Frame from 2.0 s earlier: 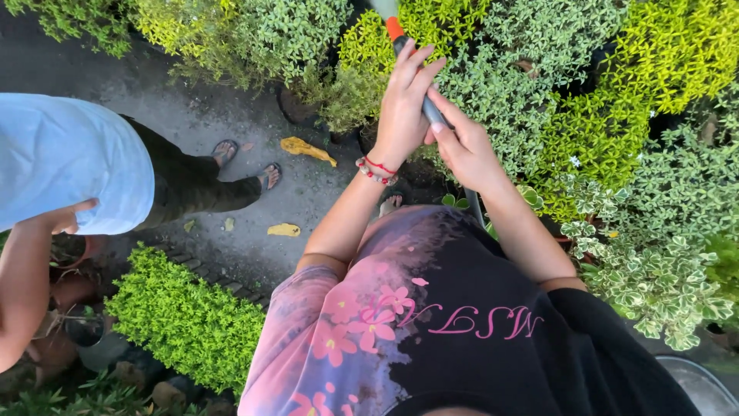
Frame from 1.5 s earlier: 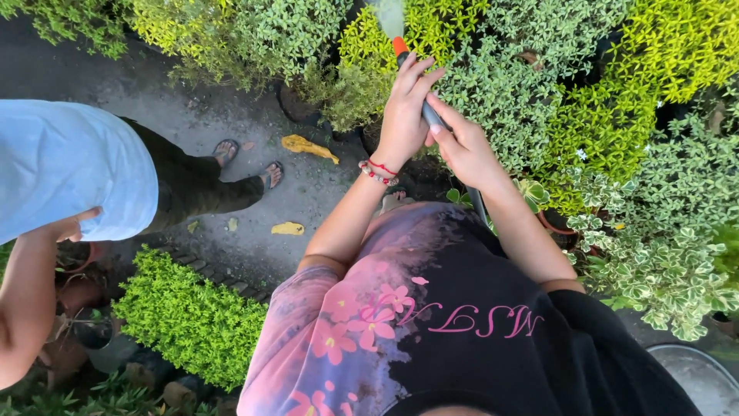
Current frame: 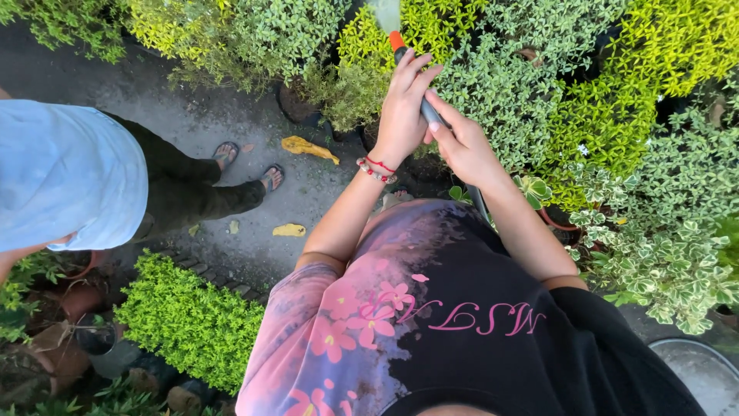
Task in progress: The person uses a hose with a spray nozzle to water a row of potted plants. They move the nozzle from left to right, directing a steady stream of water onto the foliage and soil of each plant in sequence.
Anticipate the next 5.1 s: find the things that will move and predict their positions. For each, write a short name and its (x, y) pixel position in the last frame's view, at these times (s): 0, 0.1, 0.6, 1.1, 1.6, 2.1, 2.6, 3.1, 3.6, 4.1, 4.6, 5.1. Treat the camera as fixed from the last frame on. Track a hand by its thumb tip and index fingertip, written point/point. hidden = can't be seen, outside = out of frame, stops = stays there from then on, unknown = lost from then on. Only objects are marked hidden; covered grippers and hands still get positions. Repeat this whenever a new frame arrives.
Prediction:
garden hose with orange and grey spray nozzle: (403, 55) (411, 47) (469, 19) (537, 4) (553, 24) (559, 26) (550, 28) (532, 36) (544, 51) (551, 57) (553, 70) (601, 93)
left hand: (427, 94)/(442, 68) (435, 89)/(450, 63) (492, 73)/(513, 44) (561, 67)/(584, 38) (559, 81)/(598, 45) (562, 85)/(602, 49) (559, 83)/(593, 50) (542, 90)/(575, 57) (548, 104)/(575, 74) (547, 116)/(579, 88) (545, 125)/(576, 103) (576, 147)/(609, 132)
right hand: (434, 125)/(430, 90) (440, 123)/(437, 87) (494, 115)/(496, 75) (556, 116)/(558, 74) (582, 115)/(584, 75) (586, 118)/(590, 77) (578, 121)/(582, 81) (560, 128)/(564, 88) (543, 142)/(552, 99) (538, 150)/(553, 109) (531, 159)/(550, 120) (547, 179)/(576, 143)

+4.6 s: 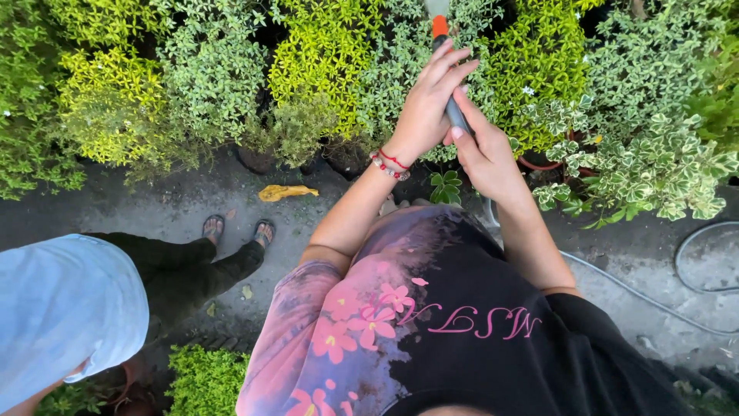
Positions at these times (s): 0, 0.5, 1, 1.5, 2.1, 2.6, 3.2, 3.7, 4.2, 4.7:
garden hose with orange and grey spray nozzle: (441, 44) (491, 47) (496, 61) (542, 80) (547, 128) (535, 171) (506, 181) (464, 178) (451, 185) (447, 190)
left hand: (461, 93)/(477, 63) (497, 101)/(517, 77) (508, 113)/(529, 89) (546, 131)/(573, 106) (551, 168)/(582, 144) (539, 204)/(567, 181) (509, 220)/(537, 197) (465, 224)/(499, 193) (455, 227)/(485, 209) (450, 233)/(481, 215)
right hand: (457, 130)/(458, 88) (478, 142)/(490, 100) (493, 153)/(503, 113) (540, 173)/(550, 132) (566, 207)/(569, 170) (562, 240)/(560, 206) (528, 253)/(527, 217) (480, 250)/(482, 218) (461, 253)/(459, 226) (454, 258)/(457, 227)

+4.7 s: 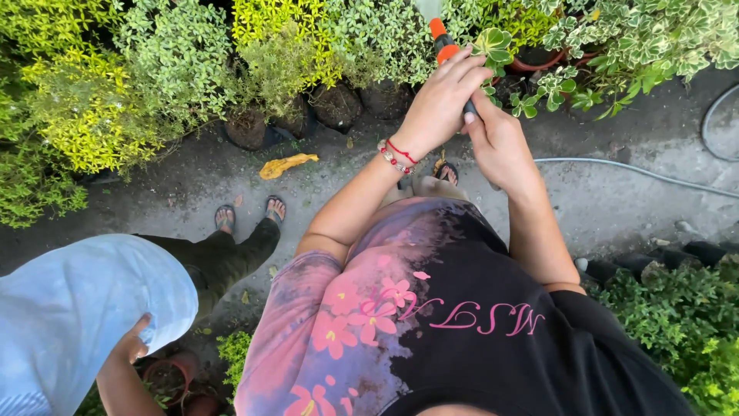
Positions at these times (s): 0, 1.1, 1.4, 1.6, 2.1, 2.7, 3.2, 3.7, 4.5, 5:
garden hose with orange and grey spray nozzle: (446, 50) (432, 109) (429, 109) (427, 110) (429, 113) (492, 105) (534, 102) (529, 91) (508, 70) (445, 73)
left hand: (460, 110)/(489, 74) (450, 147)/(466, 129) (447, 148)/(462, 130) (448, 150)/(460, 132) (447, 154)/(461, 135) (478, 155)/(502, 147) (515, 154)/(539, 149) (514, 143)/(533, 141) (510, 123)/(520, 126) (462, 122)/(475, 117)
right hand: (471, 117)/(467, 84) (450, 154)/(447, 132) (446, 155)/(445, 135) (444, 155)/(442, 135) (444, 159)/(443, 138) (491, 164)/(499, 133) (528, 166)/(539, 135) (525, 163)/(534, 129) (503, 153)/(513, 117) (463, 146)/(462, 112)

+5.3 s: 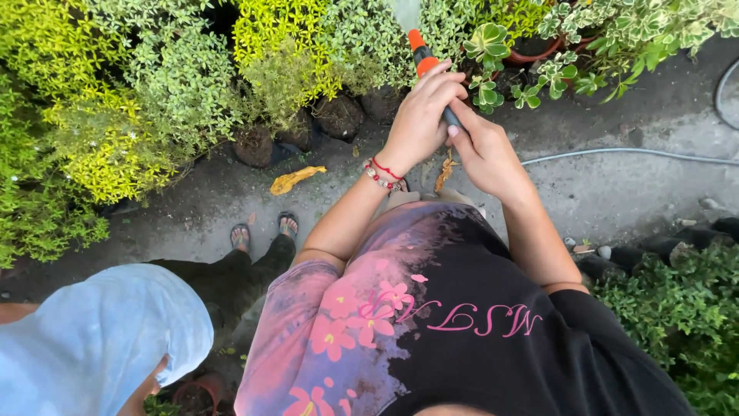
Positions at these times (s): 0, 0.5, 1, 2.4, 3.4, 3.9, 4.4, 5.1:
garden hose with orange and grey spray nozzle: (426, 62) (429, 50) (417, 13) outside outside outside outside (439, 12)
left hand: (451, 109)/(463, 99) (450, 101)/(468, 86) (451, 64)/(466, 49) (458, 32)/(476, 13) (473, 28)/(490, 12) (488, 17)/(495, 8) (490, 9)/(488, 13) (476, 40)/(480, 37)
right hand: (454, 129)/(448, 97) (459, 117)/(455, 83) (463, 88)/(453, 51) (472, 55)/(461, 18) (490, 51)/(479, 15) (496, 43)/(481, 4) (495, 42)/(476, 7) (493, 67)/(469, 38)

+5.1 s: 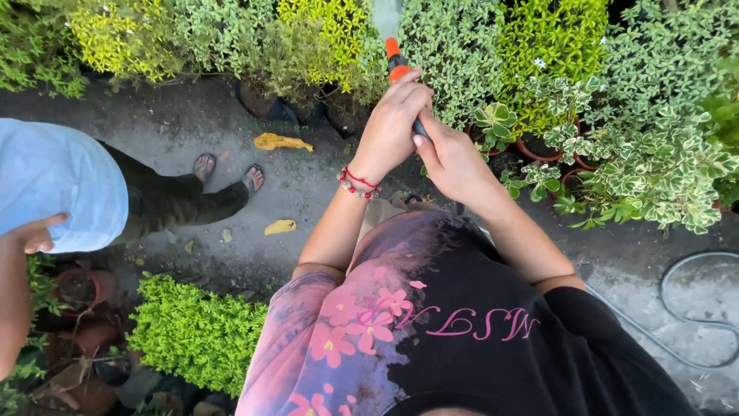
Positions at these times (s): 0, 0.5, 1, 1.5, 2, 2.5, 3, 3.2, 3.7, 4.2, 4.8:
garden hose with orange and grey spray nozzle: (398, 69) (375, 65) (282, 20) outside outside outside outside outside outside outside outside
left hand: (424, 110)/(427, 109) (403, 107)/(406, 106) (323, 59)/(322, 61) (232, 4)/outside outside outside outside outside outside outside outside
right hand: (418, 140)/(413, 104) (400, 131)/(392, 97) (316, 82)/(308, 56) (218, 21)/outside outside outside outside outside outside outside outside

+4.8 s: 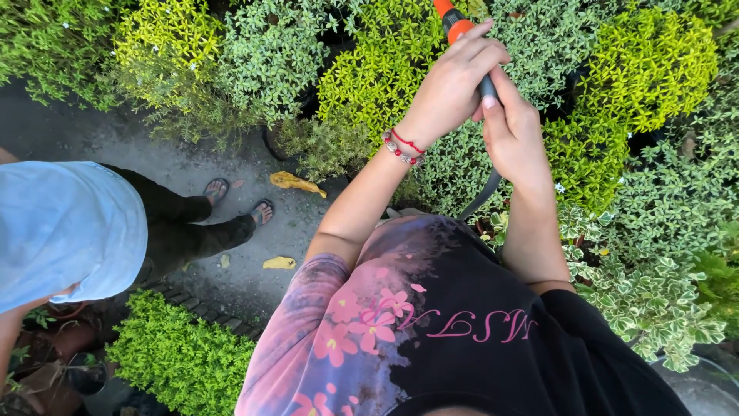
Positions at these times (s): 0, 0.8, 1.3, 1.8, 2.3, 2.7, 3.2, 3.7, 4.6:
garden hose with orange and grey spray nozzle: (458, 28) (452, 28) (480, 22) (520, 33) (532, 80) (523, 81) (521, 77) (523, 76) (543, 64)
left hand: (478, 89)/(503, 65) (474, 89)/(498, 71) (505, 88)/(527, 71) (533, 96)/(565, 83) (538, 136)/(570, 123) (521, 138)/(555, 123) (515, 133)/(552, 121) (520, 131)/(552, 120) (539, 119)/(568, 113)
right hand: (488, 98)/(486, 61) (481, 106)/(482, 68) (498, 113)/(503, 73) (526, 132)/(543, 90) (539, 152)/(550, 118) (528, 148)/(534, 116) (523, 145)/(530, 115) (524, 145)/(535, 113) (535, 142)/(553, 111)

